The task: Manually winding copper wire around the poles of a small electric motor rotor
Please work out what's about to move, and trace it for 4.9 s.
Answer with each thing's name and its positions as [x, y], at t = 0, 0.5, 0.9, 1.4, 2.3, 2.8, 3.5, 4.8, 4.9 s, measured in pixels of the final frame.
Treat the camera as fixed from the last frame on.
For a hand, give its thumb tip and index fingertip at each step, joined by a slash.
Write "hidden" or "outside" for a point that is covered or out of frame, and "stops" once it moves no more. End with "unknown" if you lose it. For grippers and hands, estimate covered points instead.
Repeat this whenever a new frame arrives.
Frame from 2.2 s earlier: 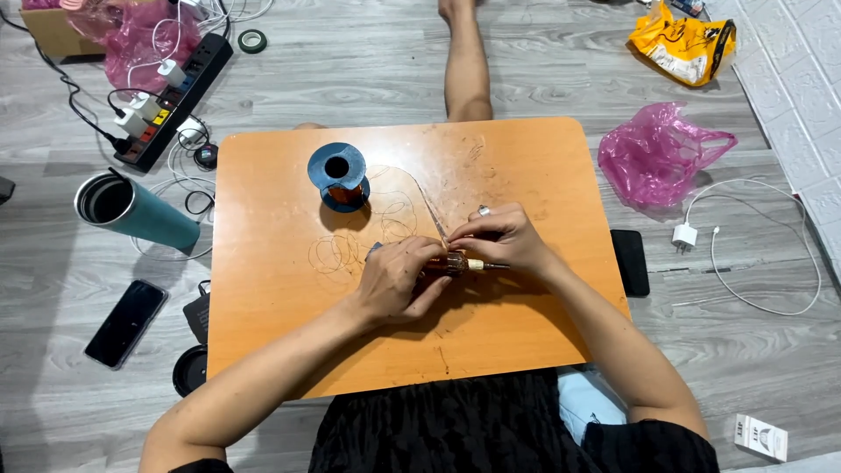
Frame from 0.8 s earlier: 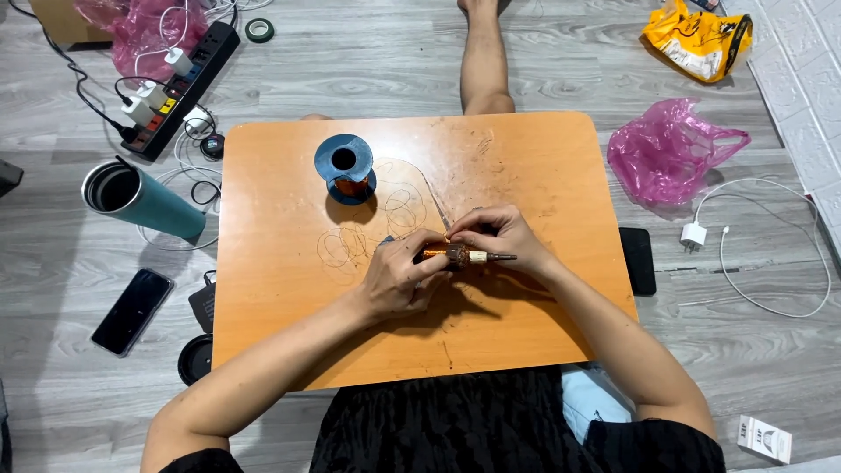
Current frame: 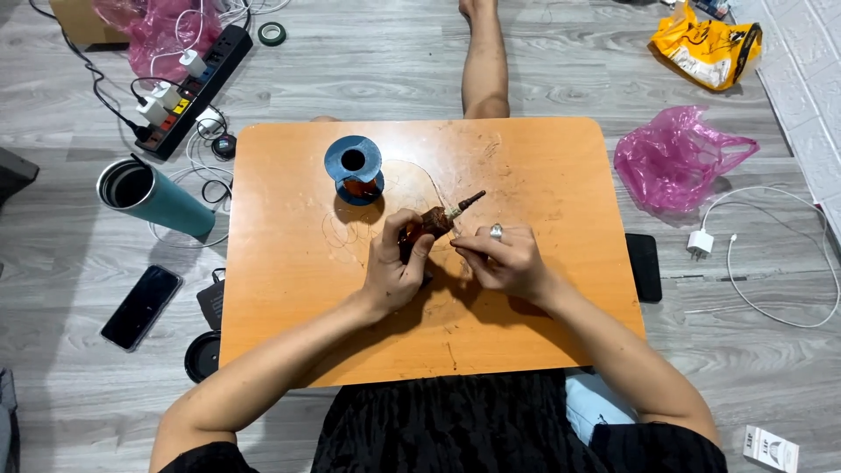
copper-wound motor rotor: [431, 225] [446, 235] [445, 237] [442, 230] [437, 217] [436, 216] [432, 218] [440, 222] [443, 224]
left hand: [434, 235]/[424, 222] [456, 244]/[454, 219] [454, 254]/[455, 217] [449, 240]/[451, 219] [429, 233]/[436, 197] [423, 226]/[438, 202] [427, 225]/[436, 205] [425, 226]/[433, 211] [428, 230]/[435, 214]
right hand: [462, 245]/[459, 246] [469, 252]/[467, 249] [475, 238]/[466, 238] [463, 230]/[461, 234] [461, 235]/[457, 241] [454, 243]/[450, 246] [451, 250]/[448, 253] [455, 249]/[447, 206] [455, 252]/[447, 210]

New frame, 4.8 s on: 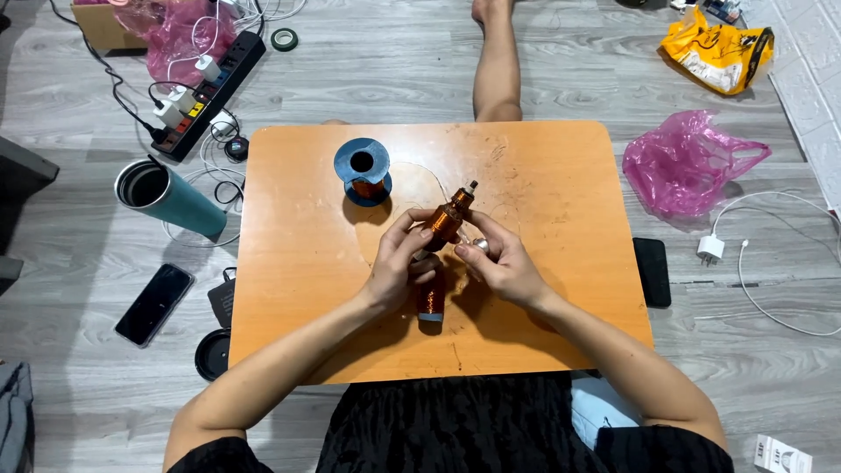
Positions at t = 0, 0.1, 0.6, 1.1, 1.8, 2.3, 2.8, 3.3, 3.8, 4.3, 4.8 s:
copper-wound motor rotor: [445, 222] [448, 224] [449, 225] [458, 227] [460, 233] [461, 230] [454, 230] [456, 234] [456, 229] [460, 227] [453, 240]
left hand: [431, 226]/[438, 211] [433, 229]/[441, 214] [431, 229]/[440, 218] [441, 239]/[453, 220] [441, 234]/[458, 223] [443, 240]/[459, 229] [436, 235]/[451, 228] [438, 236]/[459, 227] [444, 244]/[459, 238] [449, 244]/[458, 231] [444, 246]/[464, 233]

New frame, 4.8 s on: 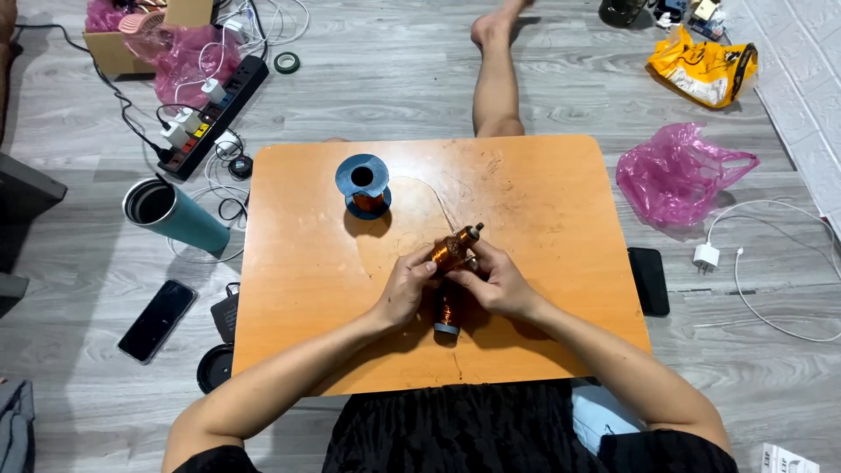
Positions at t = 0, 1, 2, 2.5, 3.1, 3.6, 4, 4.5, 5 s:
left hand: [440, 258]/[460, 245] [446, 256]/[457, 256] [439, 255]/[455, 250] [443, 257]/[456, 258] [443, 256]/[457, 263] [439, 253]/[454, 256] [443, 251]/[457, 259] [440, 254]/[444, 261] [448, 263]/[448, 275]
right hand: [448, 268]/[438, 229] [451, 262]/[445, 228] [445, 262]/[434, 240] [449, 259]/[444, 232] [454, 266]/[448, 245] [450, 262]/[447, 226] [454, 264]/[448, 237] [450, 264]/[442, 246] [450, 265]/[449, 244]

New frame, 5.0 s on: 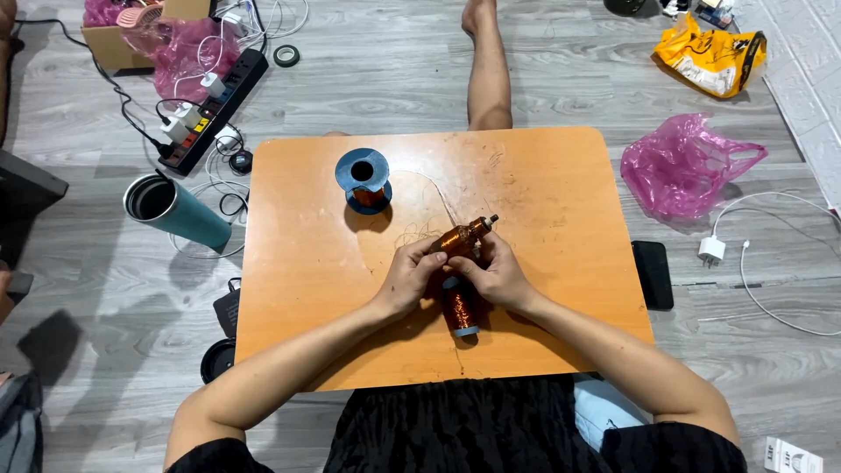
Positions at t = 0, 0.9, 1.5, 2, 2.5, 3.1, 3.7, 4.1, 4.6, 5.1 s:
left hand: [450, 256]/[450, 268] [444, 245]/[462, 244] [445, 246]/[456, 251] [448, 244]/[458, 249] [448, 246]/[461, 264] [440, 243]/[450, 261] [435, 248]/[453, 256] [434, 244]/[441, 265] [441, 237]/[454, 248] [449, 251]/[453, 258]
right hand: [452, 258]/[451, 237] [450, 259]/[448, 250] [449, 258]/[448, 237] [455, 256]/[449, 242] [448, 259]/[444, 245] [455, 260]/[450, 239] [453, 260]/[437, 232] [452, 262]/[435, 230] [458, 257]/[450, 239] [452, 258]/[449, 233]

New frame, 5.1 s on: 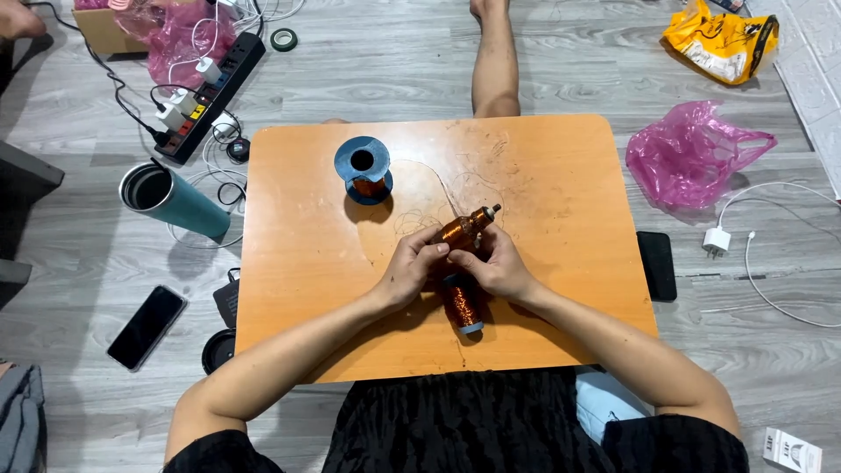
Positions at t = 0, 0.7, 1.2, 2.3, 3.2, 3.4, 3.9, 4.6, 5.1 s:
copper-wound motor rotor: [461, 230] [456, 226] [453, 227] [457, 225] [436, 218] [436, 219] [446, 225] [461, 237] [463, 238]
left hand: [450, 244]/[455, 251] [449, 234]/[447, 248] [446, 231]/[452, 247] [444, 240]/[460, 234] [430, 232]/[441, 251] [432, 231]/[446, 250] [449, 232]/[451, 257] [455, 252]/[458, 266] [455, 251]/[461, 250]
right hand: [453, 251]/[451, 226] [454, 244]/[456, 256] [455, 246]/[454, 251] [453, 240]/[445, 218] [453, 242]/[443, 244] [460, 241]/[446, 243] [458, 247]/[455, 212] [455, 266]/[447, 220] [456, 266]/[460, 241]

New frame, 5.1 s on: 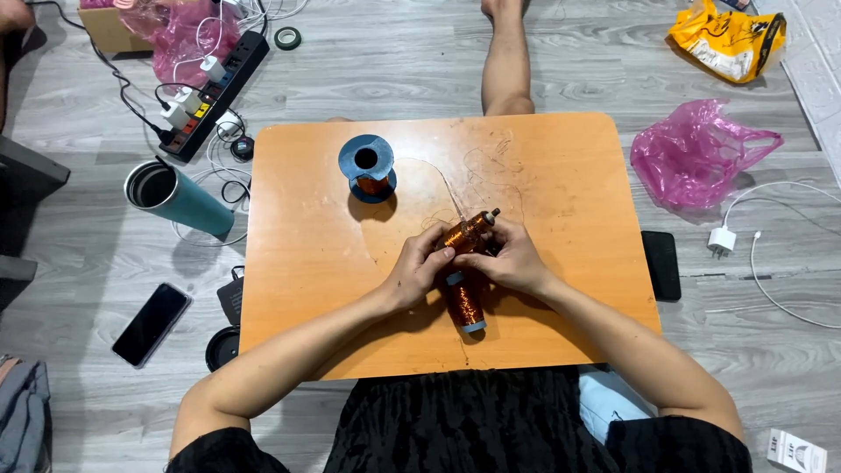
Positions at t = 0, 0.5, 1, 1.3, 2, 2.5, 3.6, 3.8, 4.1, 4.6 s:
left hand: [456, 249]/[462, 247] [446, 235]/[466, 227] [452, 236]/[464, 236] [451, 234]/[464, 240] [448, 236]/[462, 242] [442, 234]/[460, 242] [452, 230]/[460, 249] [457, 238]/[457, 248] stops
right hand: [457, 263]/[461, 239] [459, 251]/[455, 211] [454, 248]/[453, 217] [454, 249]/[455, 227] [451, 247]/[454, 233] [453, 242]/[453, 245] [455, 246]/[453, 223] [457, 240]/[456, 220] [453, 248]/[451, 235] [452, 248]/[461, 235]

